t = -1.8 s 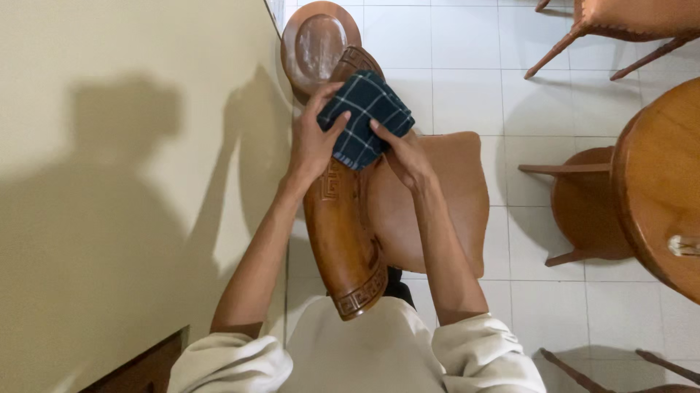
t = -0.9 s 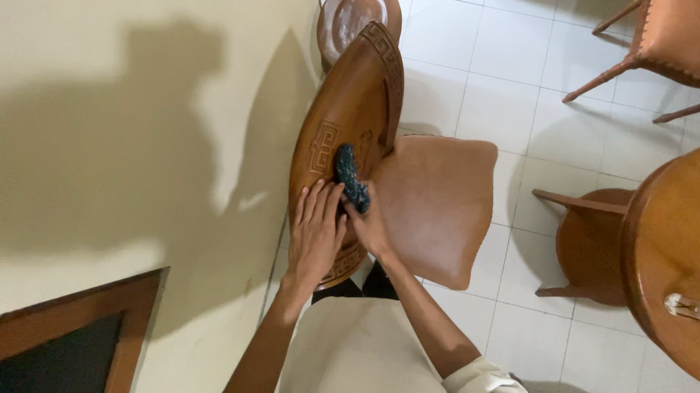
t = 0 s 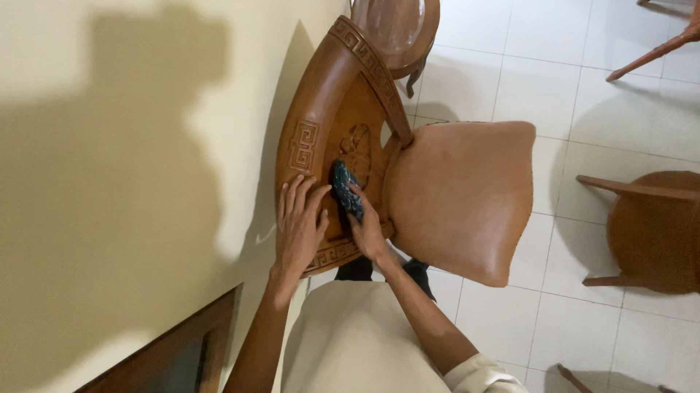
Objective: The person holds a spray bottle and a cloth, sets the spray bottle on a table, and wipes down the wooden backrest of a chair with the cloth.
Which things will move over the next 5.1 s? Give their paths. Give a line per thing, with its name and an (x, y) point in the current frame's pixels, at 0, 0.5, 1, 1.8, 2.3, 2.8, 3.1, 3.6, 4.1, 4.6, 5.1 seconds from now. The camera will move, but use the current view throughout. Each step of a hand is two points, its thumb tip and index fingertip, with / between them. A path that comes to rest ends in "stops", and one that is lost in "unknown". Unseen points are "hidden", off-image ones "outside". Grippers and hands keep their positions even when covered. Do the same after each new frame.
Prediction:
dark blue plaid cloth: (346, 190) (341, 196) (323, 204) (326, 123) (327, 203) (330, 220) (338, 218) (323, 178) (328, 133) (323, 180) (330, 133)
left hand: (324, 213)/(324, 186) (318, 200)/(318, 181) (303, 199)/(296, 179) (305, 198)/(297, 180) (304, 197)/(299, 176) (297, 190)/(301, 174) (294, 189)/(305, 178) (312, 193)/(308, 176) (309, 173)/(304, 148) (303, 172)/(293, 149) (313, 176)/(304, 153)
right hand: (349, 217)/(349, 185) (342, 224)/(342, 190) (324, 235)/(317, 199) (319, 150)/(325, 121) (332, 225)/(325, 201) (332, 256)/(322, 227) (339, 248)/(334, 217) (317, 203)/(319, 177) (317, 157)/(328, 130) (315, 206)/(317, 176) (317, 156)/(325, 130)

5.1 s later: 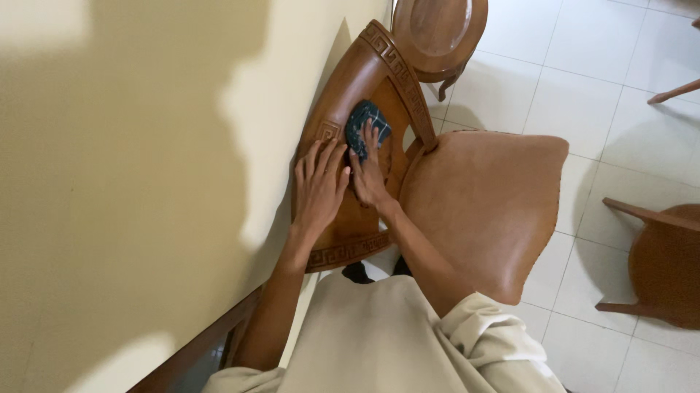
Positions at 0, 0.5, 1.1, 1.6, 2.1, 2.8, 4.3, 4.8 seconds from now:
dark blue plaid cloth: (367, 128) (378, 99) (382, 112) (353, 184) (358, 166) (354, 203) (347, 242) (370, 233)
left hand: (347, 170)/(341, 147) (355, 153)/(351, 128) (346, 142)/(351, 123) (348, 136)/(354, 120) (340, 177)/(346, 160) (330, 192)/(333, 170) (319, 201)/(342, 186) (334, 208)/(349, 198)
right hand: (352, 151)/(362, 125) (360, 121)/(373, 95) (366, 129)/(383, 107) (350, 210)/(350, 176) (350, 190)/(357, 161) (355, 222)/(352, 195) (315, 267)/(326, 230) (371, 241)/(372, 220)

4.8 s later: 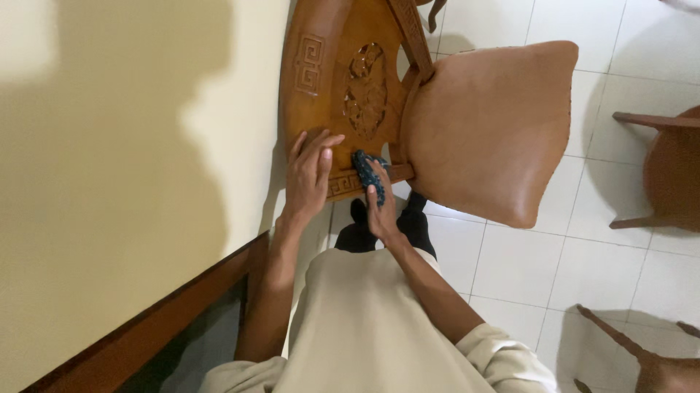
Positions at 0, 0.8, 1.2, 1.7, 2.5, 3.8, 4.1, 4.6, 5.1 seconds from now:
dark blue plaid cloth: (370, 176) (359, 166) (349, 123) (349, 134) (349, 124) (354, 106) (349, 120) (358, 100) (361, 98)
left hand: (327, 150)/(342, 139) (326, 148)/(337, 138) (328, 136)/(335, 125) (327, 132)/(335, 122) (327, 133)/(337, 123) (328, 137)/(332, 121) (323, 134)/(328, 120) (329, 145)/(333, 124) (333, 145)/(337, 123)
right hand: (372, 184)/(371, 162) (347, 179)/(352, 153) (339, 132)/(350, 108) (345, 139)/(351, 118) (344, 132)/(351, 112) (342, 115)/(351, 90) (337, 132)/(343, 105) (358, 107)/(360, 94) (362, 109)/(361, 87)

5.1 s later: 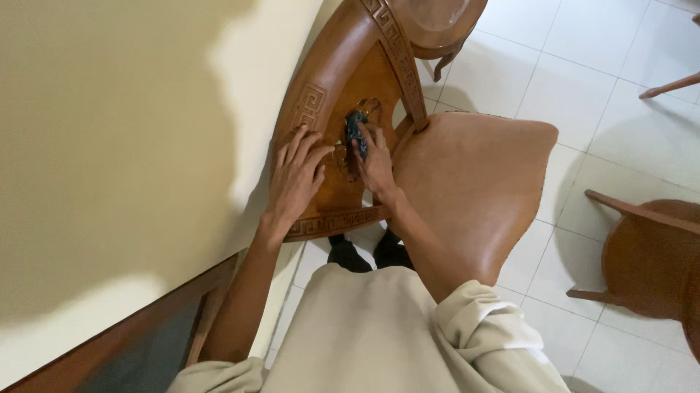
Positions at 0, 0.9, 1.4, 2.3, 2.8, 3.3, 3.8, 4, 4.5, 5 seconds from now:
dark blue plaid cloth: (358, 131) (359, 130) (337, 176) (366, 101) (352, 115) (367, 95) (386, 114) (391, 118) (373, 103) (350, 120)
left hand: (322, 169)/(330, 149) (321, 166)/(328, 149) (319, 153)/(320, 137) (318, 157)/(324, 141) (324, 128)/(332, 109) (326, 127)/(338, 96) (328, 122)/(338, 95) (330, 121)/(339, 98) (330, 120)/(339, 101) (322, 135)/(328, 113)
right hand: (357, 141)/(360, 121) (354, 134)/(361, 115) (323, 199)/(325, 169) (340, 105)/(364, 81) (328, 122)/(347, 99) (347, 99)/(368, 78) (375, 115)/(395, 106) (382, 117)/(399, 110) (358, 101)/(378, 89) (329, 133)/(340, 108)

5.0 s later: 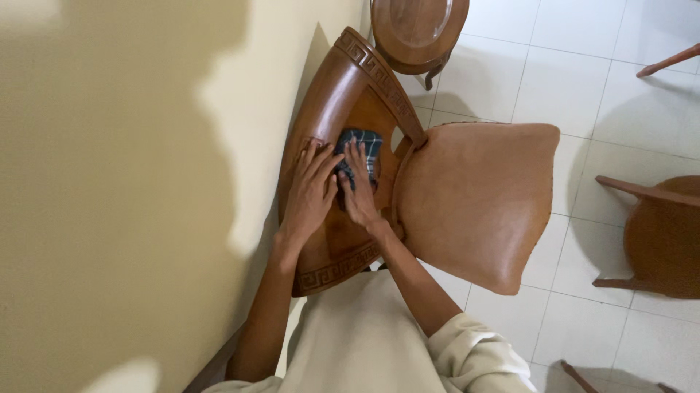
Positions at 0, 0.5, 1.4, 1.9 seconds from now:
dark blue plaid cloth: (359, 154) (355, 184) (357, 169) (358, 170)
left hand: (335, 176)/(339, 153) (338, 189)/(340, 167) stops
right hand: (340, 171)/(347, 143) (341, 204)/(347, 177) (346, 185)/(353, 158) (349, 184)/(356, 159)

